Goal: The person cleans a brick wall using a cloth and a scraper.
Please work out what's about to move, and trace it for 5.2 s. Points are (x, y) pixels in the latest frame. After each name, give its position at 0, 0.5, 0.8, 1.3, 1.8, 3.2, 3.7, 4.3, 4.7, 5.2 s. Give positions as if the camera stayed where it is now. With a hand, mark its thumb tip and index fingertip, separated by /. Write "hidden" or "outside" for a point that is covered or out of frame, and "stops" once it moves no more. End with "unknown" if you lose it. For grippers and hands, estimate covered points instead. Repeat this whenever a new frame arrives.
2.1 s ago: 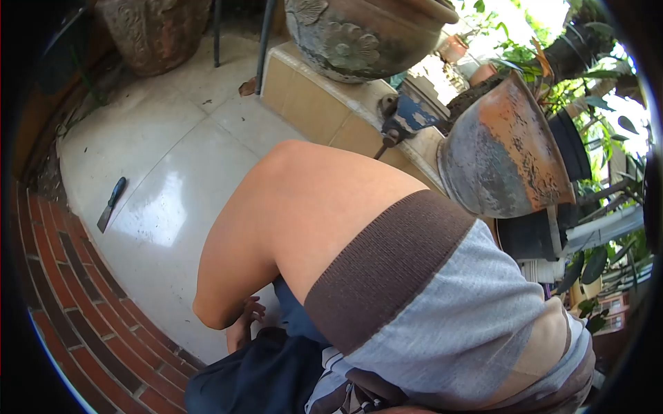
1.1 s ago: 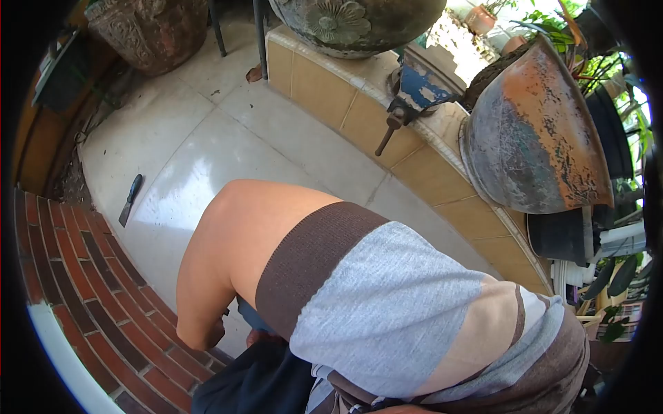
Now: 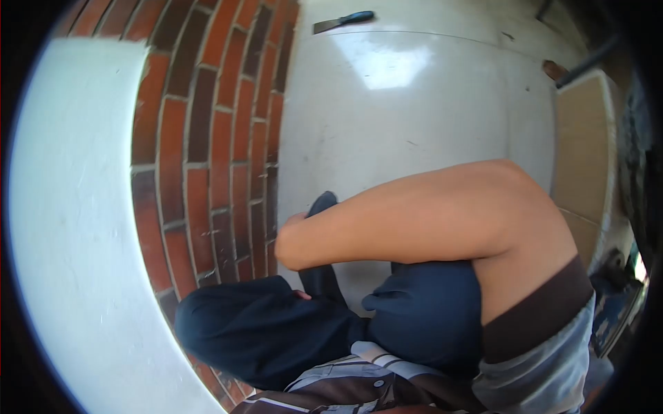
dark gray cloth with red stripe: (322, 203) (307, 228) (224, 129) (160, 143) (158, 69) (212, 248) (230, 203) (258, 186) (268, 110) (269, 209)
left hand: (300, 259)/(318, 263) (205, 265)/(232, 257) (199, 255)/(223, 248) (152, 296)/(171, 267) (194, 308)/(185, 289) (205, 334)/(200, 321) (197, 327)/(195, 315) (204, 314)/(202, 301) (204, 316)/(202, 301) (205, 320)/(204, 304)
right hand: (308, 263)/(295, 259) (303, 224)/(302, 223) (216, 114)/(204, 117) (152, 185)/(150, 149) (133, 99)/(146, 60) (217, 274)/(201, 263) (217, 233)/(222, 208) (239, 202)/(256, 183) (257, 123)/(271, 111) (254, 216)/(270, 201)

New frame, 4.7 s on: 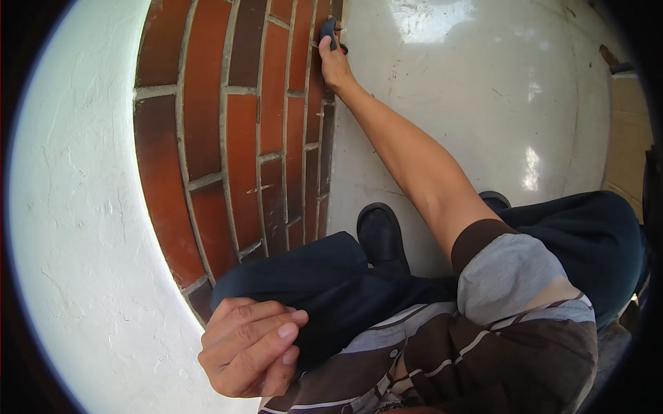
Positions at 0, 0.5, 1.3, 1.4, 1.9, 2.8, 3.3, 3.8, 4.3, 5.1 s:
dark gray cloth with red stripe: (330, 34) (327, 158) (293, 62) (275, 100) (297, 56) (196, 220) (161, 220) (196, 227) (271, 75) (324, 137)
left hand: (294, 340)/(296, 320) (297, 346)/(301, 326) (302, 358)/(301, 344) (303, 355)/(301, 341) (307, 361)/(301, 348) (307, 365)/(298, 361) (313, 363)/(304, 360) (308, 363)/(300, 354) (309, 348)/(302, 332) (325, 334)/(323, 315)
right hand: (319, 46)/(330, 39) (311, 166)/(326, 148) (263, 112)/(274, 73) (253, 165)/(253, 122) (270, 90)/(283, 57) (223, 254)/(187, 253) (192, 247)/(154, 256) (221, 260)/(189, 265) (245, 118)/(259, 78) (302, 147)/(320, 131)

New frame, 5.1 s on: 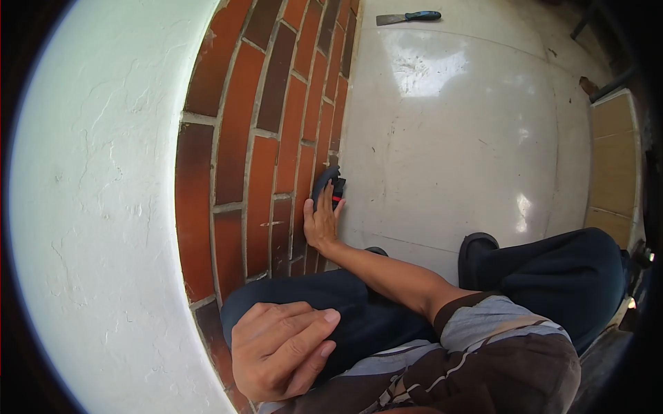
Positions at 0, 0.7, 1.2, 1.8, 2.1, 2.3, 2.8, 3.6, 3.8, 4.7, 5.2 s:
dark gray cloth with red stripe: (328, 184) (336, 160) (328, 114) (328, 189) (282, 250) (297, 226) (267, 242) (239, 183) (266, 50) (312, 148) (314, 145)
left hand: (333, 338)/(334, 316) (323, 330)/(331, 296) (309, 353)/(323, 324) (308, 362)/(322, 340) (314, 355)/(319, 337) (315, 362)/(317, 347) (319, 356)/(323, 337) (319, 353)/(334, 335) (314, 349)/(320, 323) (325, 359)/(332, 343) (330, 374)/(319, 373)
right hand: (309, 192)/(325, 179) (321, 168)/(337, 153) (314, 120)/(320, 105) (302, 195)/(315, 176) (289, 290)/(270, 277) (296, 258)/(281, 238) (273, 284)/(253, 272) (237, 240)/(218, 226) (242, 86)/(242, 50) (290, 164)/(304, 137) (300, 170)/(308, 141)

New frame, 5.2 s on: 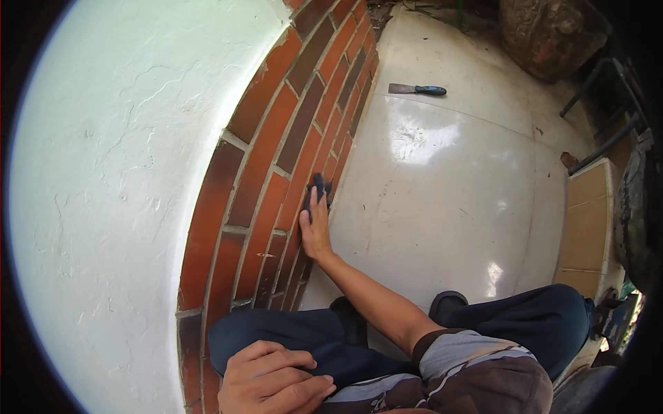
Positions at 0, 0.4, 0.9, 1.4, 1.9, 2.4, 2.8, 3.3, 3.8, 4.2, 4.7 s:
dark gray cloth with red stripe: (317, 193) (246, 222) (321, 217) (336, 176) (410, 131) (455, 116) (430, 154) (376, 231) (338, 154) (314, 263) (231, 266)
metal scraper with blue and black handle: (417, 89) (417, 89) (417, 89) (417, 89) (417, 89) (419, 85) (410, 114) (355, 190) (349, 210) stops
left hand: (331, 386)/(325, 382) (333, 388)/(312, 392) (312, 391)/(297, 388) (310, 324)/(294, 298) (331, 297)/(322, 265) (328, 269)/(312, 238) (316, 307)/(301, 267) (298, 356)/(294, 323) (267, 377)/(259, 338) (255, 386)/(244, 344) (244, 385)/(239, 349)
right hand: (300, 212)/(311, 187) (239, 271)/(225, 236) (305, 218)/(318, 204) (352, 147)/(339, 156) (408, 108)/(413, 92) (431, 98)/(434, 90) (417, 133)/(424, 126) (350, 220)/(362, 194) (326, 161)/(336, 158) (298, 276)/(311, 258) (248, 305)/(229, 291)

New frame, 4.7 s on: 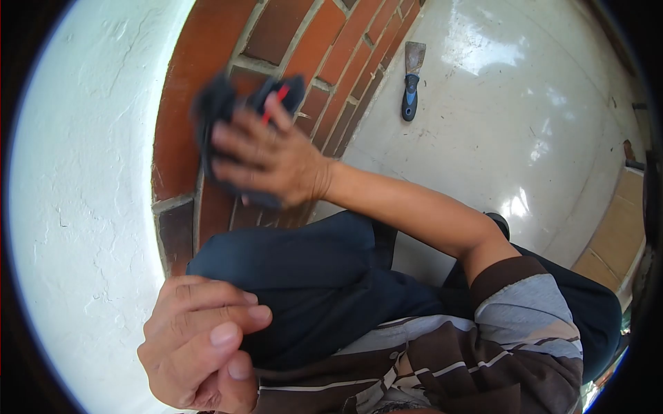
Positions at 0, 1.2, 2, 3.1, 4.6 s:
dark gray cloth with red stripe: (243, 129) (335, 173) (221, 128) (252, 1) (364, 103)
left hand: (243, 359)/(228, 321) (229, 360)/(211, 315) (230, 355)/(223, 320) (228, 352)/(221, 329) (212, 306)/(215, 242)
right hand: (262, 186)/(236, 166) (312, 182)/(322, 177) (227, 184)/(199, 168) (222, 107)/(212, 54) (337, 110)/(360, 94)

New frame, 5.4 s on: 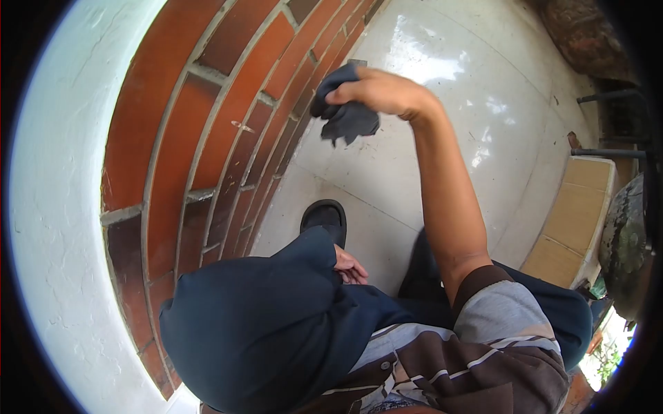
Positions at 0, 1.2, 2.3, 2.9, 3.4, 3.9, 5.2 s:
dark gray cloth with red stripe: (346, 108) (533, 156) (504, 192) (456, 163) (478, 189) (466, 246) (314, 88)
left hand: (343, 260)/(359, 265) (425, 239)/(423, 239) (387, 231)/(385, 234) (380, 270)/(382, 277) (335, 310)/(336, 319) (354, 318)/(352, 328) outside
right hand: (329, 99)/(332, 107) (538, 119)/(527, 137) (509, 179)/(500, 179) (456, 146)/(454, 146) (469, 173)/(475, 174) (447, 241)/(468, 242) (283, 107)/(306, 71)

